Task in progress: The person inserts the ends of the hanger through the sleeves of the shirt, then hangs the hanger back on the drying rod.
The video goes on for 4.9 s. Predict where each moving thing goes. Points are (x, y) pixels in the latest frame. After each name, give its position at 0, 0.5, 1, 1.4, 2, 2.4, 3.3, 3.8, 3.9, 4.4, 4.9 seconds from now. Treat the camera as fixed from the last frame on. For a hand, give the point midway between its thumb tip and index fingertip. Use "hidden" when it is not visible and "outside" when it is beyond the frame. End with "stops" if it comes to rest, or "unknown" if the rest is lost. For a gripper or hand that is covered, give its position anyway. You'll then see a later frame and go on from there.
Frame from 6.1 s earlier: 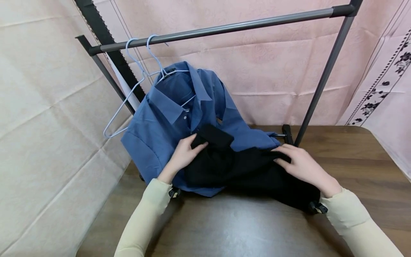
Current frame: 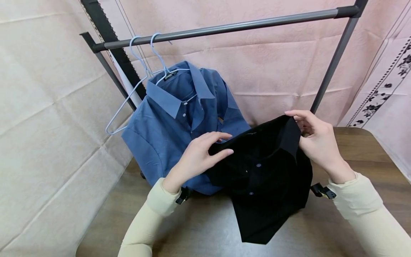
left hand: (229, 144) (220, 132) (223, 128) (222, 124) (221, 136) (218, 135) (216, 136) (234, 143) (234, 142) (227, 138) (207, 122)
right hand: (287, 121) (285, 129) (277, 123) (265, 135) (271, 127) (272, 136) (278, 134) (266, 138) (267, 137) (272, 132) (274, 132)

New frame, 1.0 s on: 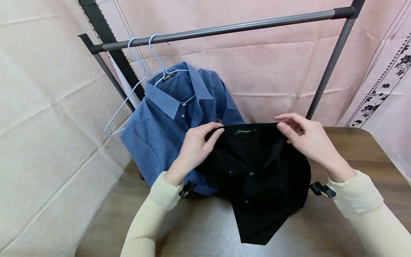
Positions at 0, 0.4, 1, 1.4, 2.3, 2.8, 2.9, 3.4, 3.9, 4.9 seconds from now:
left hand: (222, 129) (220, 125) (219, 136) (217, 136) (215, 137) (233, 143) (232, 143) (226, 138) (206, 123) (126, 99)
right hand: (275, 123) (264, 136) (269, 128) (270, 136) (276, 135) (264, 138) (265, 138) (271, 133) stops

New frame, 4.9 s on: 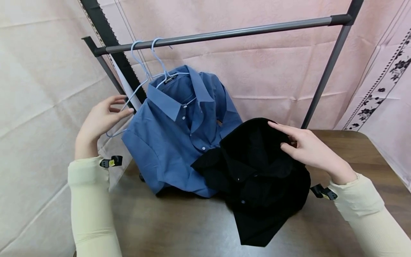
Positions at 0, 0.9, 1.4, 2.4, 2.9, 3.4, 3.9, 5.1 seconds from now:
light blue hanger: (147, 81) (152, 79) (132, 73) (85, 115) (70, 98) (144, 104) (194, 125) (250, 134)
left hand: (129, 101) (140, 119) (133, 120) (114, 147) (109, 141) (146, 149) (170, 163) (209, 164)

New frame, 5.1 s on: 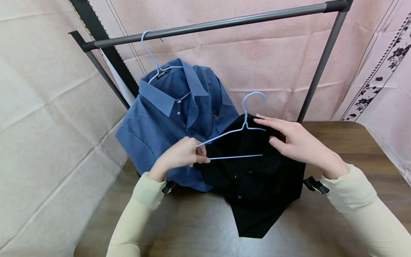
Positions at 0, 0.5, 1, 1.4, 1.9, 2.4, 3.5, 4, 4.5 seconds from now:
black button-up shirt: (258, 173) (262, 173) (267, 172) (266, 169) (268, 168) (272, 169) (276, 169) stops
light blue hanger: (245, 128) (250, 127) (248, 125) (245, 124) (249, 127) (261, 128) (272, 128) (274, 126) (277, 123)
left hand: (204, 160) (213, 160) (216, 162) (214, 161) (217, 162) (224, 163) (215, 147) (205, 138) (225, 154)
right hand: (262, 128) (253, 125) (267, 120) (300, 124) (297, 126) (277, 124) (278, 128) (280, 126) (282, 123)

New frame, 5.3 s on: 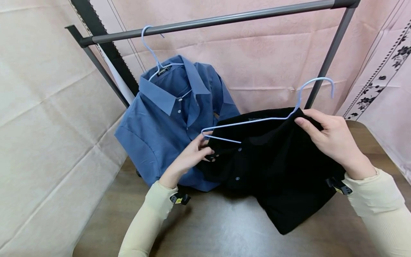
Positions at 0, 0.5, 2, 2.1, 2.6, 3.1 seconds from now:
black button-up shirt: (279, 163) (276, 163) (275, 163) (274, 163) (273, 165) (268, 168)
light blue hanger: (291, 116) (285, 122) (283, 119) (284, 119) (281, 122) (263, 128)
left hand: (212, 140) (199, 130) (236, 143) (228, 138) (214, 132) (225, 141)
right hand: (296, 117) (294, 120) (291, 117) (293, 117) (288, 120) (271, 124)

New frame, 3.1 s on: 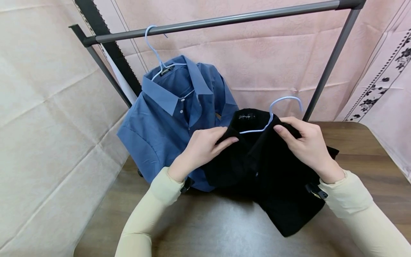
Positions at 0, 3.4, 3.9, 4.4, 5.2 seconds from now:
black button-up shirt: (271, 168) (260, 136) (258, 128) (242, 119) (224, 125)
light blue hanger: (266, 128) (220, 82) (202, 64) (197, 53) (190, 66)
left hand: (228, 141) (194, 115) (178, 101) (176, 85) (172, 92)

